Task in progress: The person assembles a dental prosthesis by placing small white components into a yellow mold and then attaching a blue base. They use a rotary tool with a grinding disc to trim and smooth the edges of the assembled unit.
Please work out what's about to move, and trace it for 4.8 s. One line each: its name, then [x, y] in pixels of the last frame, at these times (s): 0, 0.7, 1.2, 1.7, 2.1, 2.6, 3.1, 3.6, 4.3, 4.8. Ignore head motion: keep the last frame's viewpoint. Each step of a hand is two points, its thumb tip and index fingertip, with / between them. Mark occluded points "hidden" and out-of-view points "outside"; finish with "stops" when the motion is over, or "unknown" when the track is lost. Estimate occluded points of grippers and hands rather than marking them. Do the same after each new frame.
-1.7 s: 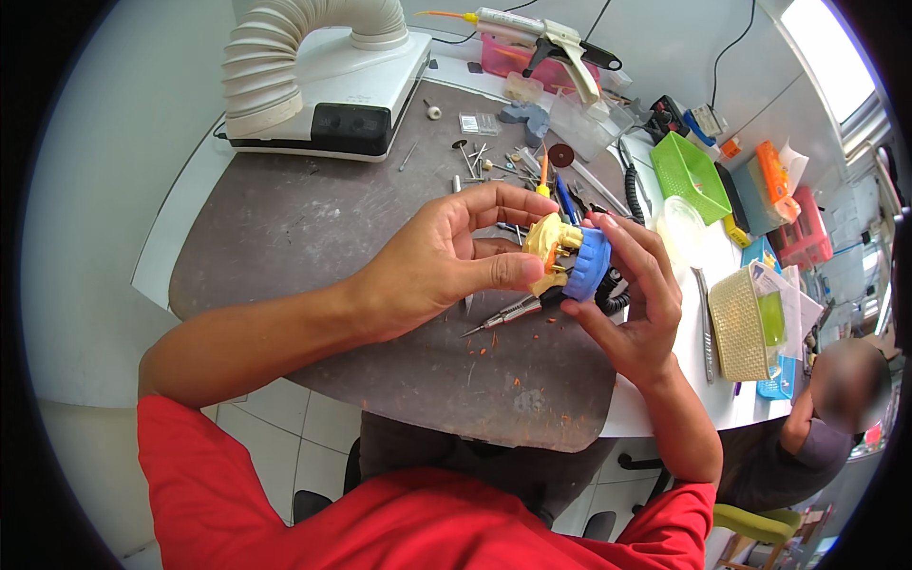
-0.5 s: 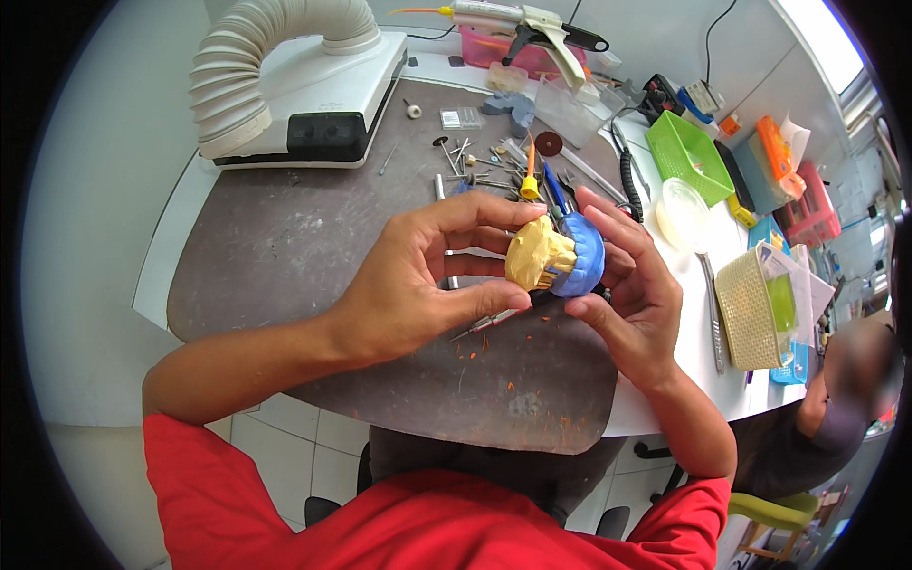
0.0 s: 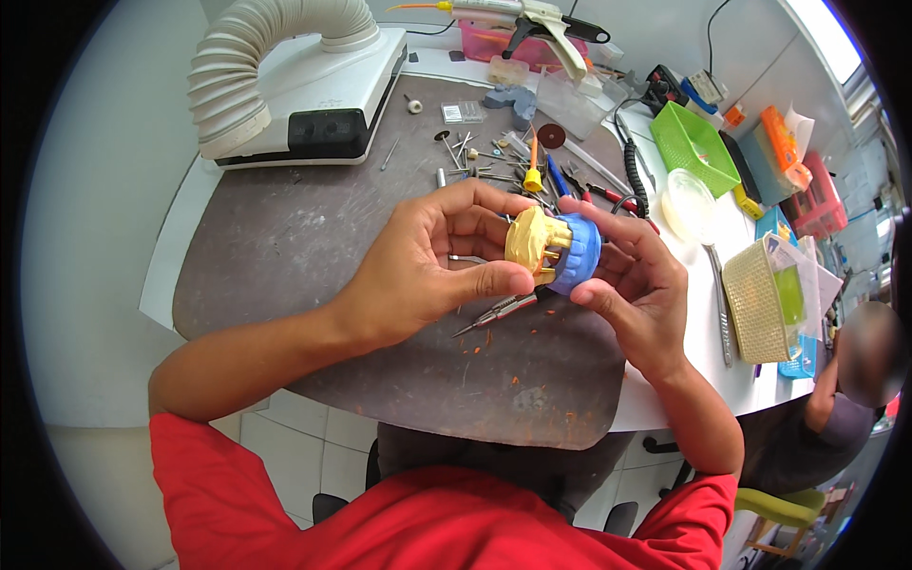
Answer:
yellow dental cast: [533, 245] [532, 246] [541, 242] [527, 230] [515, 235] [527, 230] [493, 211] [479, 225] [485, 227] [487, 230]
blue dental cast: [576, 254] [571, 238] [580, 233] [651, 274] [661, 303] stops
left hand: [530, 289]/[529, 211] [524, 258]/[516, 213] [528, 249]/[537, 214] [502, 218]/[528, 197] [497, 225]/[524, 220] [508, 230]/[517, 191] [501, 234]/[498, 188] [494, 261]/[489, 213] [489, 261]/[495, 208] [484, 250]/[499, 208]
right hand: [570, 291]/[584, 204] [572, 268]/[578, 192] [579, 257]/[597, 186] [655, 296]/[656, 255] [659, 319]/[672, 293] [645, 257]/[667, 232] [515, 251]/[539, 196] [499, 278]/[523, 225] [497, 290]/[518, 243] [507, 276]/[532, 239]

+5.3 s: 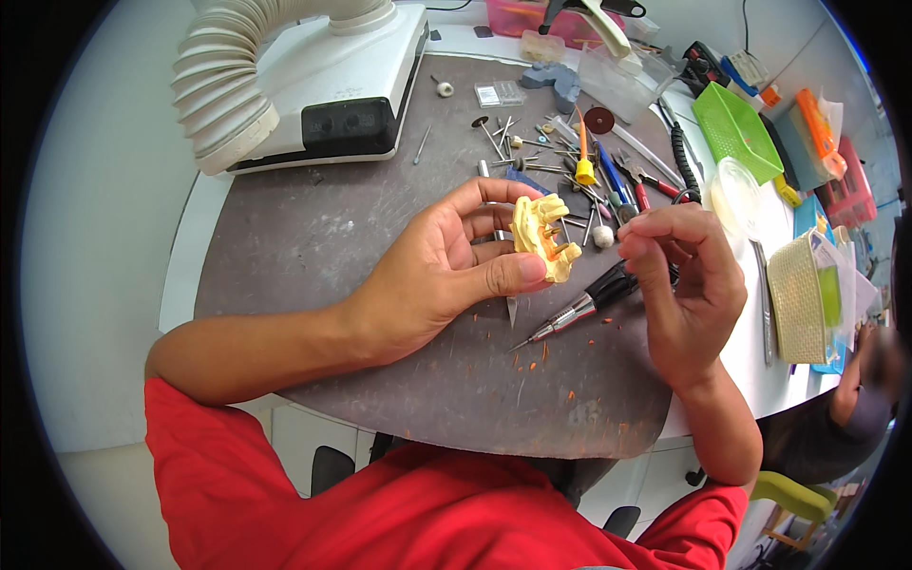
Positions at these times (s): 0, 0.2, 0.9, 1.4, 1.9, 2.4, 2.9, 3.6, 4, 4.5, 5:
yellow dental cast: [543, 237] [523, 213] [499, 179] [534, 208] [560, 249] stops
black and silver rotary handpiece: [610, 288] [610, 288] [642, 276] [803, 264] [805, 296] [772, 393] [768, 408] [746, 286] [740, 259] [749, 246] [718, 250]
brown grinding disc on mandrel: [598, 120] [598, 120] [598, 120] [598, 120] [598, 120] [598, 120] [598, 120] [598, 120] [598, 120] [599, 119] [680, 70]
thin metal bur: [520, 345] [520, 345] hidden hidden hidden hidden [888, 353] [749, 139] hidden hidden hidden
left hand: [541, 260]/[537, 193] [534, 248]/[527, 175] [519, 207]/[493, 161] [536, 248]/[539, 183] [548, 272]/[557, 202] [690, 430]/[698, 407] [706, 439]/[717, 400] [734, 72]/[747, 111] [560, 93]/[535, 84] [595, 109]/[601, 95] [662, 45]/[663, 56]
right hand: [634, 238]/[639, 224] [617, 262]/[627, 231] [627, 281]/[638, 254] [877, 268]/[851, 187] [826, 220]/[802, 124] [828, 363]/[785, 238] [812, 390]/[758, 310] [737, 214]/[707, 180] [735, 199]/[695, 180] [720, 205]/[704, 173] [676, 236]/[689, 190]

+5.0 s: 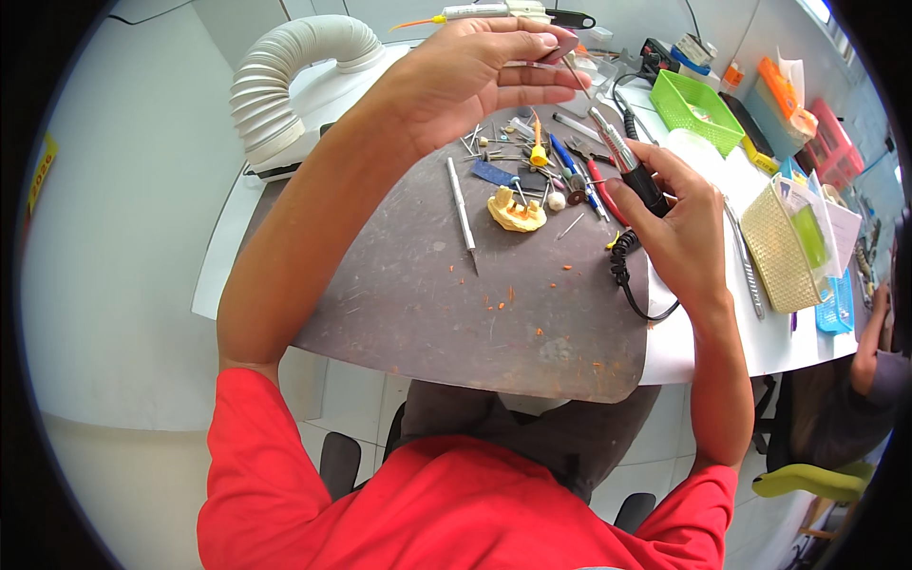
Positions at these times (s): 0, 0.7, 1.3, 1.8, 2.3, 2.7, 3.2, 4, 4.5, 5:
yellow dental cast: [516, 211] [516, 211] [516, 211] [516, 211] [516, 211] [519, 218] [525, 179] [531, 183] [535, 193] [537, 193]
blue dental cast: [672, 258] [672, 258] [672, 258] [672, 258] [672, 258] [672, 258] [677, 252] [572, 182] stops
black and silver rotary handpiece: [637, 177] [632, 179] [635, 179] [631, 120] [635, 150] [610, 199] [592, 200] stops
brown grinding disc on mandrel: [560, 48] [557, 57] [573, 83] [590, 59] [607, 36] [571, 111] [568, 122] stops
left hand: [552, 37]/[568, 47] [565, 48]/[577, 59] [571, 63]/[586, 71] [658, 174]/[645, 151] [538, 209]/[524, 165] [511, 242]/[507, 199] [522, 209]/[537, 142] [515, 192]/[528, 156] [521, 206]/[535, 163] [520, 188]/[535, 166]
right hand: [612, 185]/[621, 148] [616, 177]/[621, 141] [616, 173]/[624, 138] [599, 60]/[605, 39] [603, 99]/[609, 103] [576, 164]/[604, 162] [681, 276]/[684, 226] [575, 241]/[586, 146] [568, 248]/[583, 153] [568, 248]/[584, 155]

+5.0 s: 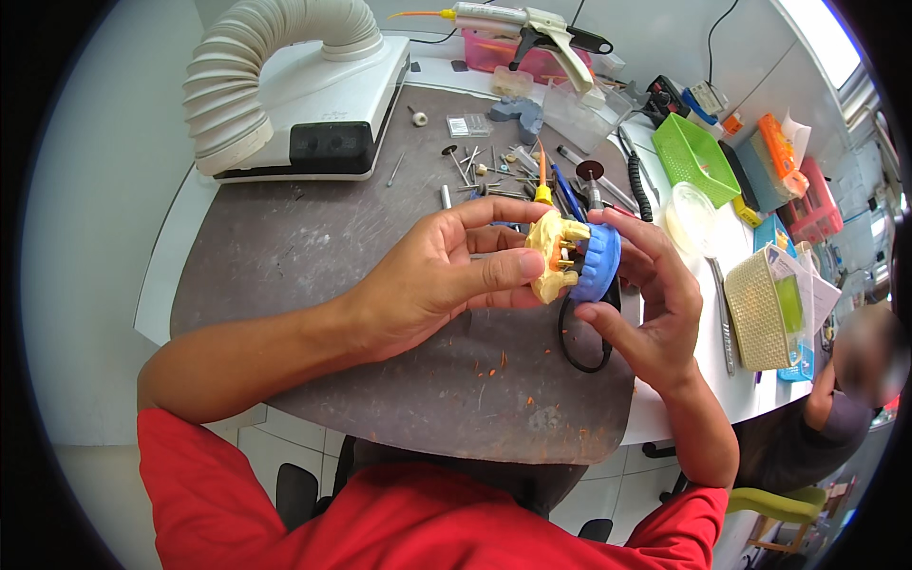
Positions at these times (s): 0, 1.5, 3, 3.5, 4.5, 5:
yellow dental cast: [553, 256] [559, 271] [558, 275] [551, 271] [550, 270] [544, 255]
blue dental cast: [597, 262] [615, 265] [618, 278] [610, 278] [607, 270] [605, 256]
left hand: [544, 258]/[547, 216] [540, 323]/[564, 224] [560, 323]/[566, 230] [553, 290]/[565, 223] [550, 277]/[561, 221] [543, 286]/[547, 209]
right hand: [572, 315]/[606, 216] [584, 322]/[612, 214] [597, 308]/[611, 211] [609, 285]/[599, 205] [598, 278]/[594, 213] [591, 281]/[602, 207]

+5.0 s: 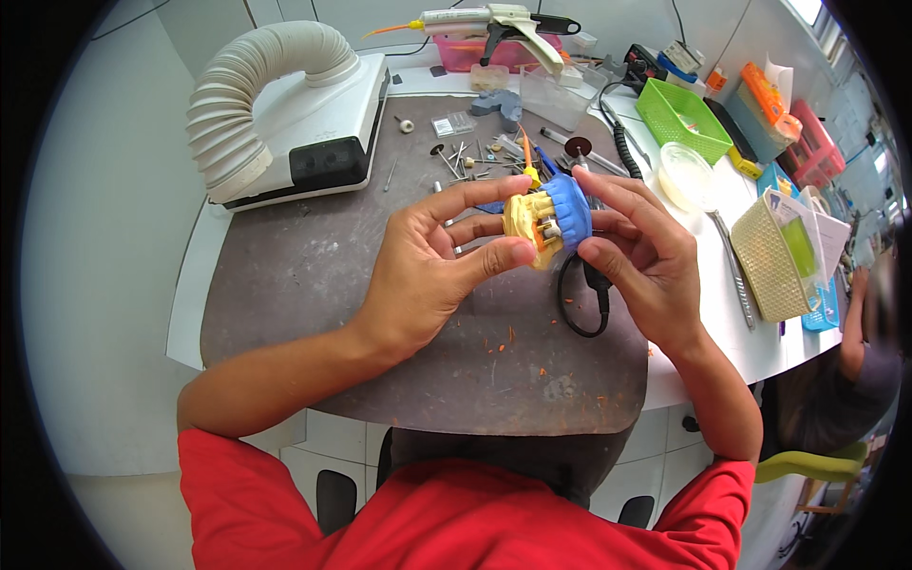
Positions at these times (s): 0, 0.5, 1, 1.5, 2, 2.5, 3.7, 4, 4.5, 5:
yellow dental cast: [530, 228] [532, 226] [534, 223] [536, 228] [533, 233] [535, 249] [490, 234] [489, 236] [494, 235] [489, 228]
blue dental cast: [569, 211] [575, 218] [578, 217] [579, 223] [574, 220] [566, 220] [493, 195] [493, 196] [494, 194] [499, 190]
left hand: [531, 257]/[527, 186] [532, 261]/[525, 181] [535, 263]/[526, 177] [541, 273]/[531, 188] [543, 277]/[526, 190] [553, 284]/[534, 179] [492, 243]/[483, 186] [493, 251]/[482, 182] [495, 262]/[485, 184] [494, 255]/[488, 203]
right hand: [581, 247]/[579, 175] [577, 259]/[583, 176] [581, 263]/[586, 175] [580, 276]/[589, 191] [577, 263]/[577, 184] [544, 294]/[571, 185] [518, 269]/[494, 167] [519, 268]/[494, 166] [524, 262]/[501, 167] [515, 248]/[509, 166]

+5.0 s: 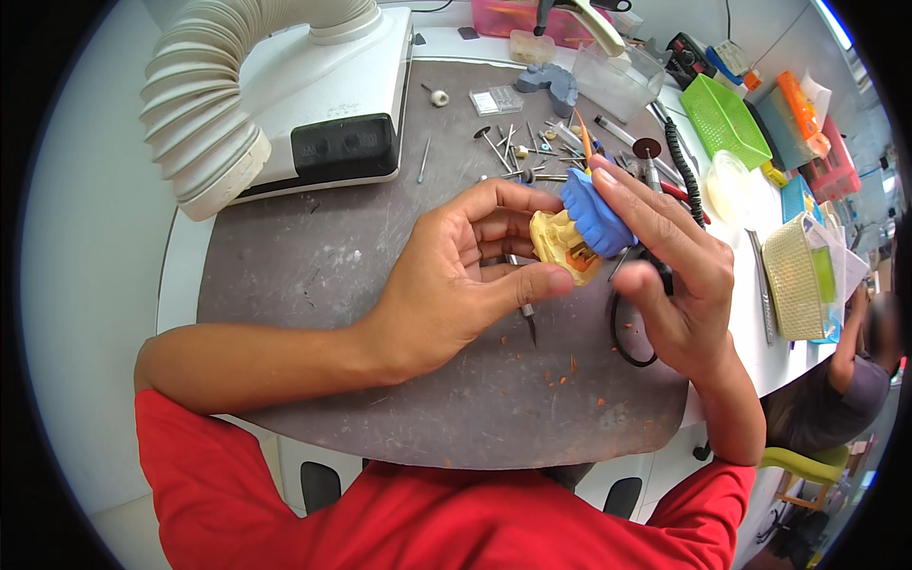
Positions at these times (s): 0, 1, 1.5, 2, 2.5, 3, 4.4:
yellow dental cast: [563, 247] [553, 257] [553, 251] [553, 228] [559, 232] [570, 245] [574, 271]
blue dental cast: [596, 214] [597, 279] stops
black and silver rotary handpiece: [653, 182] [653, 182] [659, 245] [658, 248] [699, 206] [688, 261] [663, 274]
brown grinding disc on mandrel: [646, 148] [646, 148] [642, 146] [632, 143] [677, 120] [671, 219] [625, 263]
left hand: [571, 284]/[557, 212] [531, 288]/[544, 232] [539, 287]/[551, 218] [555, 260]/[546, 185] [549, 240]/[553, 202] [549, 232]/[573, 205] [574, 272]/[595, 216]
right hand: [592, 275]/[598, 177] [617, 289]/[608, 245] [655, 212]/[679, 218] [643, 210]/[659, 186] [680, 195]/[669, 200] [607, 282]/[651, 237] [582, 334]/[660, 282]

